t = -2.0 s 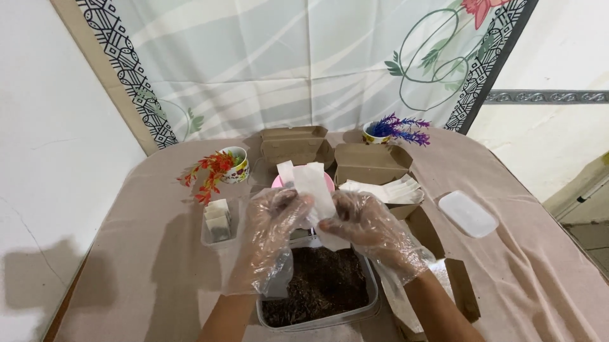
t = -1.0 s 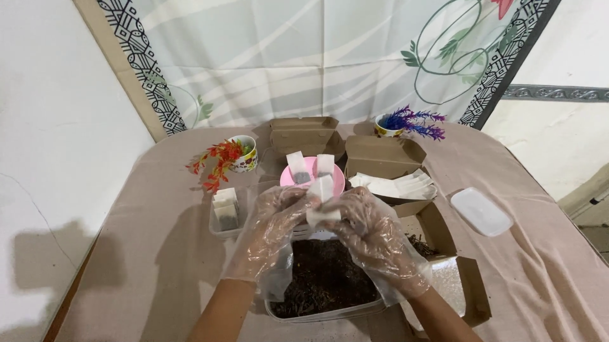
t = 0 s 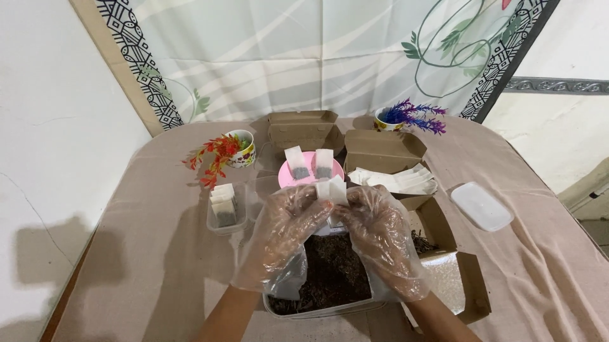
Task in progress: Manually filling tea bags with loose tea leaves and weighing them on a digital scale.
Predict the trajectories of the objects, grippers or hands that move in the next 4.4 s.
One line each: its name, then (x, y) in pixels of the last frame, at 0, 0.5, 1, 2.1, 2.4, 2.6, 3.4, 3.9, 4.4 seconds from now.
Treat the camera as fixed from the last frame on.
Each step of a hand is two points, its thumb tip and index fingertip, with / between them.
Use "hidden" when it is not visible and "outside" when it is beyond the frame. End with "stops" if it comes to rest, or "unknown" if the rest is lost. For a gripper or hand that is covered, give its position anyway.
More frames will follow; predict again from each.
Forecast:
white paper tea bag: (331, 195) (327, 198) (327, 208) (333, 191) (334, 190) (334, 191) (332, 192) (331, 192) (345, 194)
left hand: (324, 188)/(331, 183) (324, 206)/(316, 198) (334, 193)/(317, 219) (340, 205)/(336, 202) (343, 205)/(337, 206) (342, 200)/(336, 211) (335, 202)/(328, 209) (343, 205)/(333, 211) (339, 201)/(329, 192)
right hand: (331, 205)/(342, 214) (337, 202)/(345, 196) (332, 220)/(336, 208) (342, 209)/(339, 199) (351, 206)/(341, 192) (346, 208)/(338, 196) (355, 193)/(337, 194) (334, 199)/(330, 210) (349, 198)/(352, 204)

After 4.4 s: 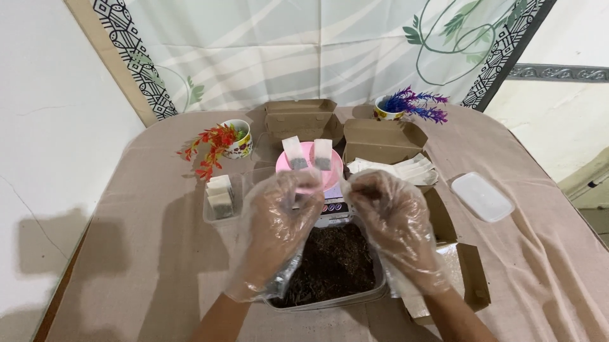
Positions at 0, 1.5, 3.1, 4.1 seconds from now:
white paper tea bag: (344, 185) (330, 198) (332, 195) (344, 186)
left hand: (338, 193)/(328, 184) (332, 200)/(334, 199) (334, 201)/(333, 202) (332, 177)/(340, 198)
right hand: (348, 190)/(351, 196) (340, 200)/(343, 187) (375, 191)/(366, 194) (381, 177)/(367, 170)

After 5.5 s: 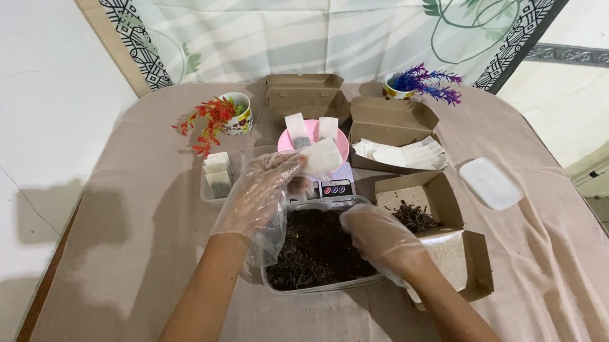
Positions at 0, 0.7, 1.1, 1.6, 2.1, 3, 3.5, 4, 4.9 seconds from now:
white paper tea bag: (319, 158) (321, 161) (323, 163) (329, 174) (340, 200) (339, 209) (333, 202) (323, 195) (334, 207)
left hand: (305, 160)/(303, 164) (307, 162)/(310, 165) (308, 164)/(313, 168) (314, 176)/(319, 180) (329, 194)/(324, 204) (330, 205)/(337, 210) (316, 201)/(325, 206) (308, 194)/(313, 201) (328, 200)/(332, 207)
right hand: (356, 235)/(340, 221) (349, 249)/(343, 242) (340, 239)/(333, 241) (358, 217)/(351, 211) (357, 187)/(354, 199) (361, 212)/(352, 208) (363, 233)/(361, 233) (339, 238)/(333, 237) (355, 213)/(344, 210)

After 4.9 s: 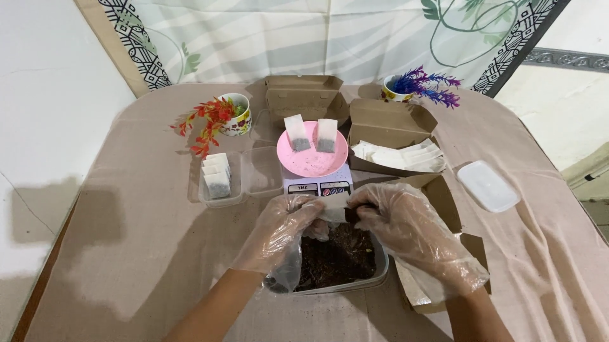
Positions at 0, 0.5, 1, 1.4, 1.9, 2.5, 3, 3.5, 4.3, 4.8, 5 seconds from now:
white paper tea bag: (333, 208) (335, 212) (328, 200) (322, 197) (331, 208) (335, 204) (338, 204) (343, 203) (338, 203) (325, 200) (323, 202)
left hand: (328, 201)/(332, 208) (330, 206)/(334, 212) (318, 196)/(324, 202) (310, 190)/(303, 205) (321, 199)/(322, 211) (329, 198)/(330, 206) (332, 214)/(335, 211) (339, 222)/(334, 211) (333, 204)/(328, 203) (327, 189)/(311, 211) (329, 193)/(308, 211)
right hand: (354, 215)/(343, 211) (357, 212)/(349, 207) (349, 240)/(344, 236) (341, 237)/(334, 238) (346, 215)/(343, 212) (349, 227)/(344, 206) (350, 212)/(348, 206) (334, 210)/(333, 202) (329, 223)/(329, 213) (342, 227)/(328, 226) (340, 221)/(325, 222)

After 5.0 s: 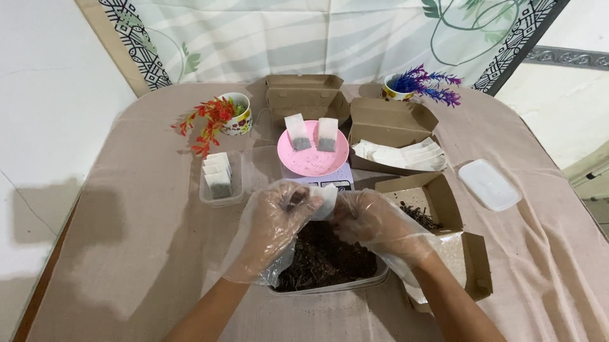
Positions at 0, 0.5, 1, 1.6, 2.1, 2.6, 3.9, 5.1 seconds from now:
white paper tea bag: (323, 201) (324, 207) (332, 204) (331, 183) (322, 188) (328, 181) (315, 187) (326, 186)
left hand: (328, 193)/(308, 210) (328, 194)/(309, 208) (329, 200)/(318, 204) (335, 200)/(325, 194) (320, 194)/(307, 185) (321, 199)/(307, 198) (323, 195)/(305, 201) (320, 187)/(315, 196)
right hand: (339, 220)/(324, 221) (341, 227)/(334, 226) (325, 225)/(323, 214) (331, 200)/(333, 193) (334, 188)/(333, 190) (333, 188)/(331, 184) (322, 190)/(321, 173) (323, 187)/(329, 184)

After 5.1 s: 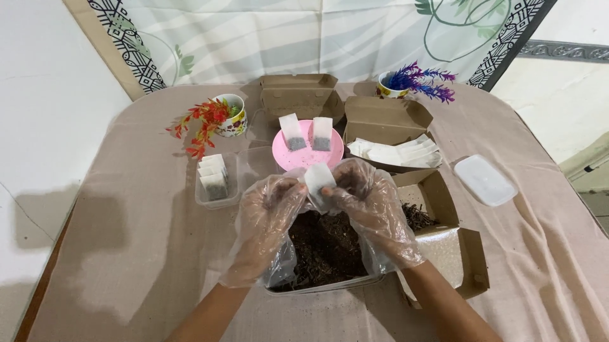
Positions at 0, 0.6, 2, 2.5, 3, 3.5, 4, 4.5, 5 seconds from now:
white paper tea bag: (320, 185) (314, 186) (338, 223) (342, 222) (338, 203) (319, 182) (333, 194) (340, 209) (338, 203)
left hand: (313, 186)/(309, 196) (297, 181)/(300, 183) (307, 191)/(298, 189) (308, 188)/(300, 195) (307, 187)/(300, 182) (332, 201)/(322, 199) (314, 197)/(320, 194) (306, 184)/(308, 179) (340, 222)/(333, 207)
right hand: (317, 186)/(323, 183) (321, 181)/(327, 183) (341, 223)/(335, 213) (345, 216)/(337, 198) (348, 204)/(344, 197) (327, 200)/(320, 190) (327, 192)/(330, 185) (338, 198)/(337, 193) (329, 204)/(331, 208)

